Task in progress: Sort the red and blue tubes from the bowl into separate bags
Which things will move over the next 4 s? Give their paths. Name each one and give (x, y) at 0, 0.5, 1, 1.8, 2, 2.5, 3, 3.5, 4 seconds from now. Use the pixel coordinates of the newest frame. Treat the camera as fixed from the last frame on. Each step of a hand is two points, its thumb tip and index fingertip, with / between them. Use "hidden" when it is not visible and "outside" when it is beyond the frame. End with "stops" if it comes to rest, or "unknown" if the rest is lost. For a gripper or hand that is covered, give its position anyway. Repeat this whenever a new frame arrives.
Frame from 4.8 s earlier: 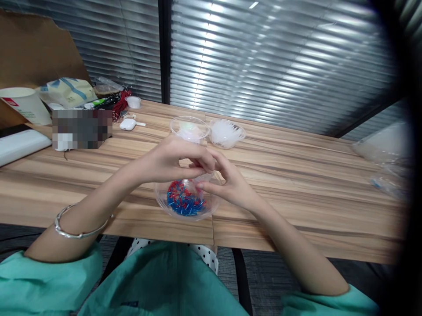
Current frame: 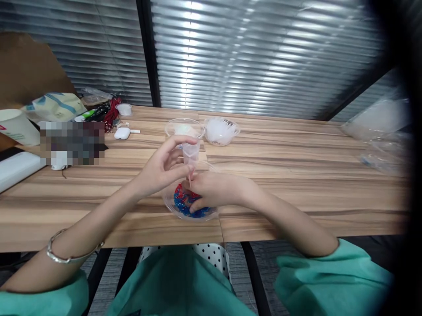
small clear zip bag: (191, 159) (185, 166) (184, 165) (180, 165) (187, 172) (187, 174) (187, 180) stops
left hand: (193, 169)/(197, 145) (187, 174)/(190, 152) (188, 172)/(191, 152) (185, 171)/(187, 152) (189, 183)/(194, 168) (196, 188)/(191, 155) (196, 193)/(193, 151) (195, 194)/(194, 152) (195, 193)/(196, 153)
right hand: (190, 207)/(190, 196) (198, 190)/(194, 197) (197, 195)/(194, 201) (195, 168)/(191, 166) (200, 159)/(198, 157) (200, 166)/(198, 161) (197, 169)/(194, 165) (196, 169)/(192, 164) (195, 171)/(193, 164)

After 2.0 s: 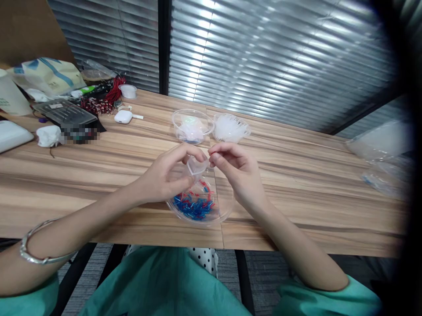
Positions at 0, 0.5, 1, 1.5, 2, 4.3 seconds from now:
small clear zip bag: (196, 168) (197, 171) (195, 177) (196, 176) (197, 176) (196, 182)
pinch of small red tubes: (209, 158) (210, 160) (206, 164) (203, 166) (205, 167) hidden
left hand: (195, 180)/(205, 165) (204, 187)/(205, 149) (202, 193)/(207, 145) (201, 194)/(208, 146) (201, 192)/(209, 148) (204, 177)/(211, 159)
right hand: (212, 156)/(210, 153) (212, 163)/(211, 158) (208, 166)/(205, 161) (206, 166)/(204, 160) (205, 169)/(205, 160) (217, 192)/(206, 197)

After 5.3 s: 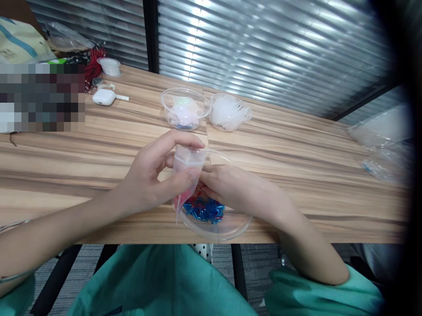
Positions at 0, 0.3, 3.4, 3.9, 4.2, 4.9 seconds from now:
small clear zip bag: (187, 175) (186, 174) (191, 172) (186, 168) (184, 166) (181, 157)
left hand: (200, 171)/(207, 151) (198, 168)/(205, 149) (198, 186)/(205, 153) (191, 182)/(200, 148) (189, 180)/(198, 145) (190, 161)/(190, 136)

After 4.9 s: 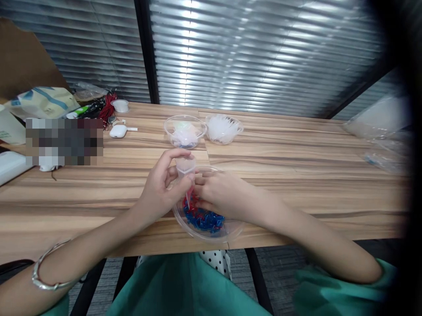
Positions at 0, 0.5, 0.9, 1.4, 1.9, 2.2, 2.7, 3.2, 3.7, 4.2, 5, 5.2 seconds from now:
small clear zip bag: (186, 174) (188, 175) (189, 175) (191, 176) (200, 191) stops
pinch of small red tubes: hidden hidden hidden (206, 163) (207, 175) (205, 178) (207, 177) (206, 176) (208, 178) (204, 179) stops
left hand: (194, 176)/(191, 157) (195, 177)/(194, 158) (196, 179)/(195, 158) (199, 187)/(198, 161) (201, 207)/(205, 163) stops
right hand: (201, 195)/(202, 201) (200, 194)/(199, 199) (195, 200)/(197, 199) (206, 166)/(209, 159) (208, 179)/(205, 174) (208, 181)/(202, 176) (210, 178)/(203, 176) (208, 178)/(200, 171) (209, 176)/(203, 176) (207, 178)/(199, 177) (204, 182)/(201, 178) (205, 179)/(198, 175)

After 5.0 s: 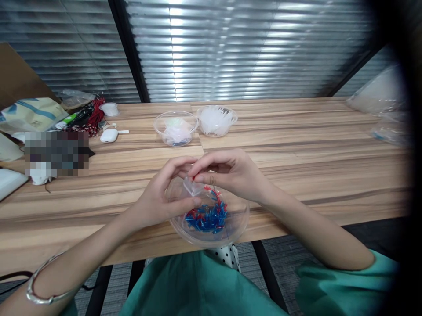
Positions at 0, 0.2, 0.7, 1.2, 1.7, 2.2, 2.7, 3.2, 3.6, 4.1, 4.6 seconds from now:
small clear zip bag: (193, 189) (193, 188) (193, 188) (193, 188) (193, 187) (177, 177) (176, 178) (177, 178) (177, 179) (178, 179) (187, 178)
pinch of small red tubes: hidden hidden hidden hidden hidden hidden hidden hidden hidden (193, 187) (196, 163)
left hand: (197, 203)/(197, 161) (196, 202)/(196, 161) (196, 202)/(195, 160) (197, 203)/(196, 161) (197, 201)/(195, 159) (177, 166)/(181, 149) (175, 164)/(180, 149) (176, 165)/(181, 150) (175, 165)/(181, 150) (181, 167)/(181, 152) (197, 191)/(190, 157)
right hand: (194, 180)/(190, 177) (195, 177)/(187, 174) (196, 175)/(186, 172) (194, 178)/(193, 176) (196, 176)/(187, 177) (208, 167)/(199, 176) (195, 210)/(189, 208) (196, 208)/(194, 211) (194, 208)/(194, 211) (196, 187)/(195, 183) (198, 169)/(201, 162)

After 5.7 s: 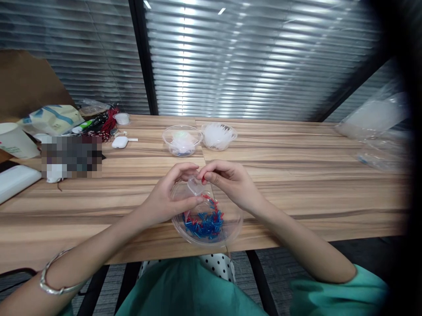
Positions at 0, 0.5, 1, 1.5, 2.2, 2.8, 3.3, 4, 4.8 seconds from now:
left hand: (202, 200)/(199, 168) (201, 202)/(201, 169) (202, 202)/(202, 170) (203, 202)/(203, 170) (201, 201)/(201, 170) (203, 201)/(202, 170) (201, 200)/(200, 170) (192, 183)/(194, 162) (189, 180)/(192, 161)
right hand: (202, 176)/(199, 179) (198, 182)/(197, 177) (200, 181)/(199, 180) (199, 183)/(197, 179) (199, 182)/(195, 179) (198, 183)/(194, 179) (199, 183)/(197, 183) (210, 174)/(205, 175) (198, 203)/(189, 203)

